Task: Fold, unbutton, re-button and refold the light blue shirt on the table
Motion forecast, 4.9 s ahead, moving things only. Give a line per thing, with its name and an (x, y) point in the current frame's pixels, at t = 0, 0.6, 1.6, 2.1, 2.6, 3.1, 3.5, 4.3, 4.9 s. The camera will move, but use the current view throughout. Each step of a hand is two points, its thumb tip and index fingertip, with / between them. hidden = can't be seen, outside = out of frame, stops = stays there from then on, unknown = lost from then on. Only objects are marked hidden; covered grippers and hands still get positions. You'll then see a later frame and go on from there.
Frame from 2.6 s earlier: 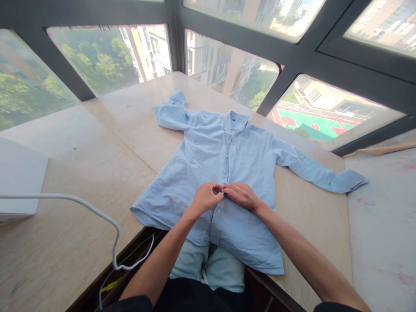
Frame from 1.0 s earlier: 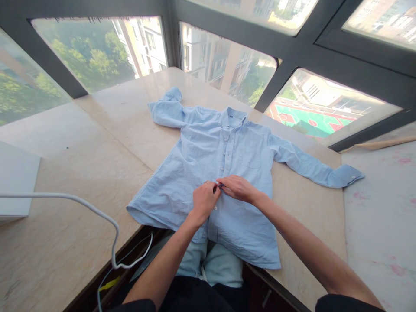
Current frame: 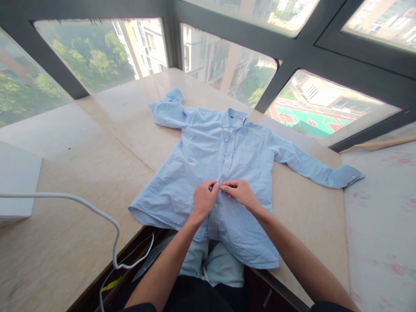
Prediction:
left hand: (217, 183)/(219, 185) (217, 186)/(219, 188) (208, 194)/(204, 179) (201, 193)/(190, 177) (194, 192)/(182, 176) (188, 199)/(179, 184) (176, 206)/(163, 192) (152, 211)/(152, 211) (180, 185)/(178, 179)
right hand: (221, 186)/(220, 189) (222, 186)/(222, 191) (255, 194)/(255, 189) (270, 207)/(271, 203) (272, 209)/(272, 203) (249, 211)/(250, 199) stops

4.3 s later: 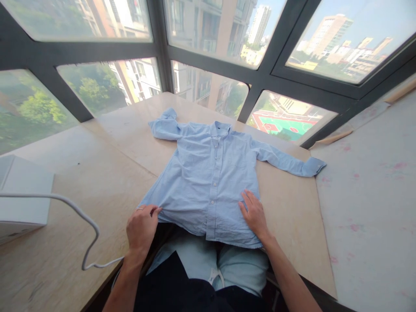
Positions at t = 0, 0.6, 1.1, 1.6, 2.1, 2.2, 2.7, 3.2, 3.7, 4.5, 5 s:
left hand: (159, 208)/(158, 210) (182, 182)/(179, 179) (196, 156)/(196, 150) (215, 156)/(213, 149) (210, 158)/(212, 156) (210, 162)/(212, 160) (213, 173)/(214, 169) (216, 169)/(216, 172) (215, 168)/(218, 171) (215, 169)/(218, 170) (214, 172)/(217, 170)
right hand: (240, 203)/(240, 194) (240, 202)/(240, 194) (241, 193)/(239, 190) (225, 173)/(218, 168) (215, 178)/(210, 178) (215, 180)/(213, 181) (221, 170)/(217, 170) (221, 167)/(219, 171) (220, 169)/(217, 172) (219, 170)/(216, 171) (219, 168)/(216, 168)

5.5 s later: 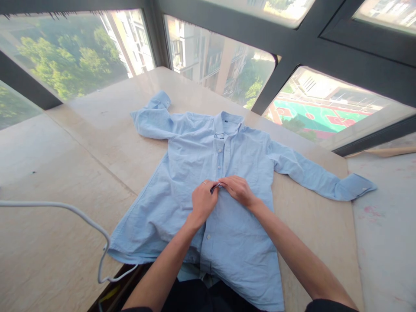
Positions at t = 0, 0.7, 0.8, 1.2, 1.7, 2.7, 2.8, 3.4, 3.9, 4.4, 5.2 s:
left hand: (216, 187)/(219, 185) (214, 188)/(219, 184) (214, 187)/(218, 184) (214, 187)/(219, 184) (214, 187)/(218, 185) (215, 185)/(211, 181) (214, 184)/(210, 181) (213, 187)/(214, 182) (208, 194)/(202, 177) (175, 202)/(162, 187) (141, 216)/(144, 211)
right hand: (222, 185)/(217, 183) (223, 186)/(220, 186) (222, 188)/(219, 188) (219, 188)/(217, 190) (218, 186)/(218, 191) (218, 187)/(220, 192) (218, 187)/(220, 191) (229, 185)/(228, 180) (243, 192)/(250, 179) (250, 192)/(257, 180) (250, 192)/(257, 180)

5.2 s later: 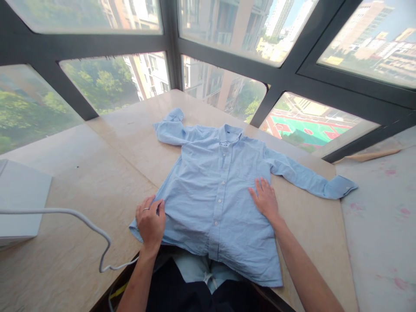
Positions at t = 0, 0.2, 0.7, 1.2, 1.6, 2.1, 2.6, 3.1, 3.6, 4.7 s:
left hand: (162, 202)/(163, 201) (158, 202)/(160, 202) (149, 210)/(146, 208) (147, 210)/(144, 201) (209, 174)/(213, 168) (221, 166)/(222, 167) (222, 169)/(223, 169) stops
right hand: (250, 189)/(256, 180) (250, 189)/(256, 179) (250, 189)/(256, 179) (250, 189)/(256, 179) (247, 183)/(247, 176) (232, 168)/(221, 162) (230, 169)/(220, 164) (227, 165)/(222, 165) (228, 166)/(225, 169) (227, 169)/(227, 172)

